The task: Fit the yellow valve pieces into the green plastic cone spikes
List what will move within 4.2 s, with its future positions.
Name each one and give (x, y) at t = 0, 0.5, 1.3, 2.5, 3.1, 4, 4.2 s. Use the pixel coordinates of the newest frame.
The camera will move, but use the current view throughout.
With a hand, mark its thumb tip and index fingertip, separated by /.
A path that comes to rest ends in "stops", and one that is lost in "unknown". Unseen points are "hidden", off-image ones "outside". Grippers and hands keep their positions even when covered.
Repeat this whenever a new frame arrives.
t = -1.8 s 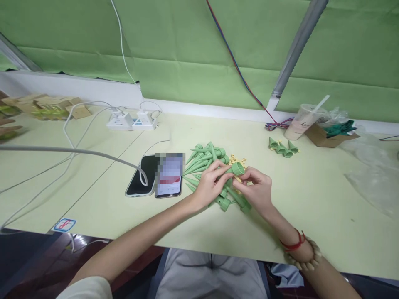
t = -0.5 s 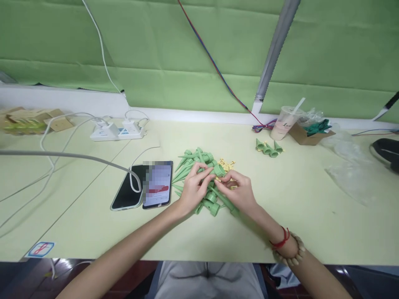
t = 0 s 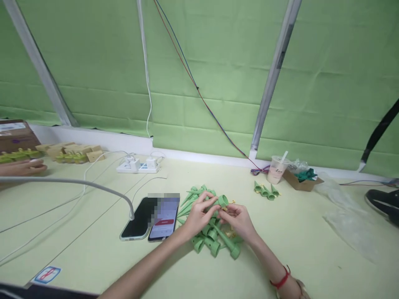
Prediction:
green plastic cone spike: (221, 202) (218, 197) (208, 197) (210, 197) (218, 184) stops
small yellow valve piece: (223, 209) (222, 205) (209, 203) (213, 206) (223, 190) (226, 191) (222, 189)
left hand: (218, 204)/(222, 205) (217, 200)/(221, 200) (206, 198)/(207, 207) (205, 199)/(210, 200) (218, 187)/(219, 186) (221, 188)/(222, 191) (217, 186)/(220, 188)
right hand: (219, 212)/(220, 217) (219, 206)/(216, 206) (208, 205)/(210, 207) (212, 205)/(208, 212) (221, 191)/(222, 192) (223, 191)/(225, 192) (222, 189)/(221, 191)

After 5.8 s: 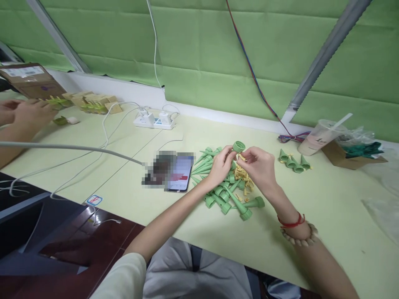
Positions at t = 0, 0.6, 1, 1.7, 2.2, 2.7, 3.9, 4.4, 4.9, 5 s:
right hand: (239, 157)/(242, 159) (235, 159)/(236, 160) (238, 155)/(237, 156) (236, 158)/(238, 157) (236, 158)/(240, 159) (236, 158)/(231, 159) (239, 150)/(235, 157) (239, 157)/(241, 158) stops

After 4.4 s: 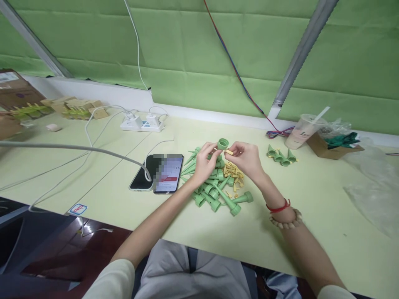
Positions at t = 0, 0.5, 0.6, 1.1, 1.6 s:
green plastic cone spike: (221, 145) (221, 145) (222, 145) (213, 141) (230, 171)
small yellow valve piece: (229, 152) (227, 152) (228, 151) (237, 159) hidden
left hand: (220, 150)/(223, 148) (219, 149)/(223, 150) (220, 150)/(224, 149) (213, 145)/(212, 139) (226, 171)/(230, 168)
right hand: (225, 155)/(227, 156) (221, 153)/(223, 154) (220, 155)/(224, 154) (234, 162)/(237, 160) (260, 148)/(261, 147)

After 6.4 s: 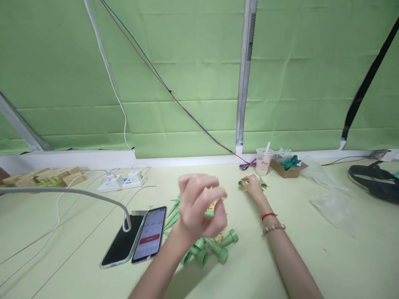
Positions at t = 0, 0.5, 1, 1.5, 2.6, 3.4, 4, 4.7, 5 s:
green plastic cone spike: (243, 184) (212, 171) (207, 166) (205, 169) (200, 177) (207, 179) (205, 178) (209, 179) (210, 179)
small yellow valve piece: hidden hidden (213, 172) (211, 177) (209, 180) (213, 181) (216, 181) (212, 181) (211, 181)
left hand: (219, 192)/(224, 194) (213, 174)/(216, 163) (214, 175)/(215, 165) (208, 169)/(213, 170) (209, 171)/(211, 188) (213, 177)/(212, 193) (211, 174)/(208, 189) (218, 175)/(212, 194) (218, 172)/(210, 194)
right hand: (243, 182)/(242, 180) (221, 164)/(214, 167) (214, 170)/(216, 174) (212, 176)/(215, 178) (207, 179)/(212, 183) (217, 174)/(222, 190) (216, 173)/(224, 189) (221, 178)/(223, 195) (219, 179)/(223, 194)

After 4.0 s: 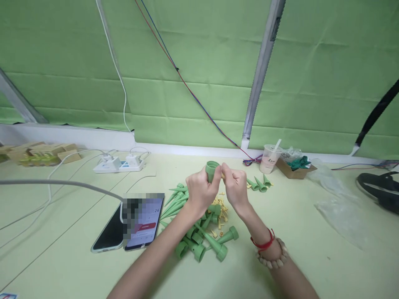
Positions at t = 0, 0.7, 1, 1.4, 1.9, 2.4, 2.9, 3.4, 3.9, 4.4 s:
green plastic cone spike: (211, 170) (215, 172) (216, 172) (205, 165) (205, 165) (204, 165) (199, 167) (192, 194) (196, 199) (192, 197)
small yellow valve piece: (223, 175) (218, 174) (217, 174) (214, 173) (213, 170) (212, 172) (206, 175) (197, 201) (201, 205) (198, 207)
left hand: (219, 167)/(213, 183) (228, 168)/(217, 189) (226, 165)/(215, 189) (211, 160)/(211, 177) (213, 160)/(210, 175) (210, 159)/(212, 175) (202, 158)/(206, 176) (193, 189)/(199, 197) (199, 194)/(200, 209) (193, 194)/(190, 209)
right hand: (224, 167)/(231, 185) (229, 172)/(229, 191) (226, 173)/(229, 189) (215, 165)/(219, 171) (213, 171)/(216, 173) (213, 171)/(214, 171) (204, 178)/(209, 177) (199, 203)/(200, 203) (204, 208)/(206, 210) (201, 211)/(200, 207)

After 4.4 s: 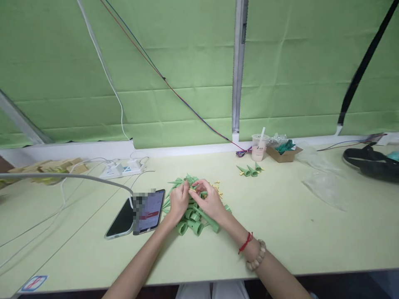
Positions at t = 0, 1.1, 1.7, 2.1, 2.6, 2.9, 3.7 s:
green plastic cone spike: (186, 184) (189, 187) (190, 188) (188, 188) (178, 185) (173, 182) (189, 185)
small yellow valve piece: (191, 191) (193, 192) (191, 194) (190, 193) (183, 188) (178, 186) hidden
left hand: (187, 182)/(186, 196) (189, 188)/(190, 194) (188, 183)/(188, 198) (187, 183)/(185, 198) (177, 179)/(180, 197) (167, 177)/(179, 194) (189, 188)/(193, 191)
right hand: (193, 192)/(192, 189) (191, 196)/(190, 193) (191, 198)/(190, 195) (191, 197)/(191, 190) (196, 193)/(195, 190) (218, 177)/(217, 178) (203, 189)/(202, 177)

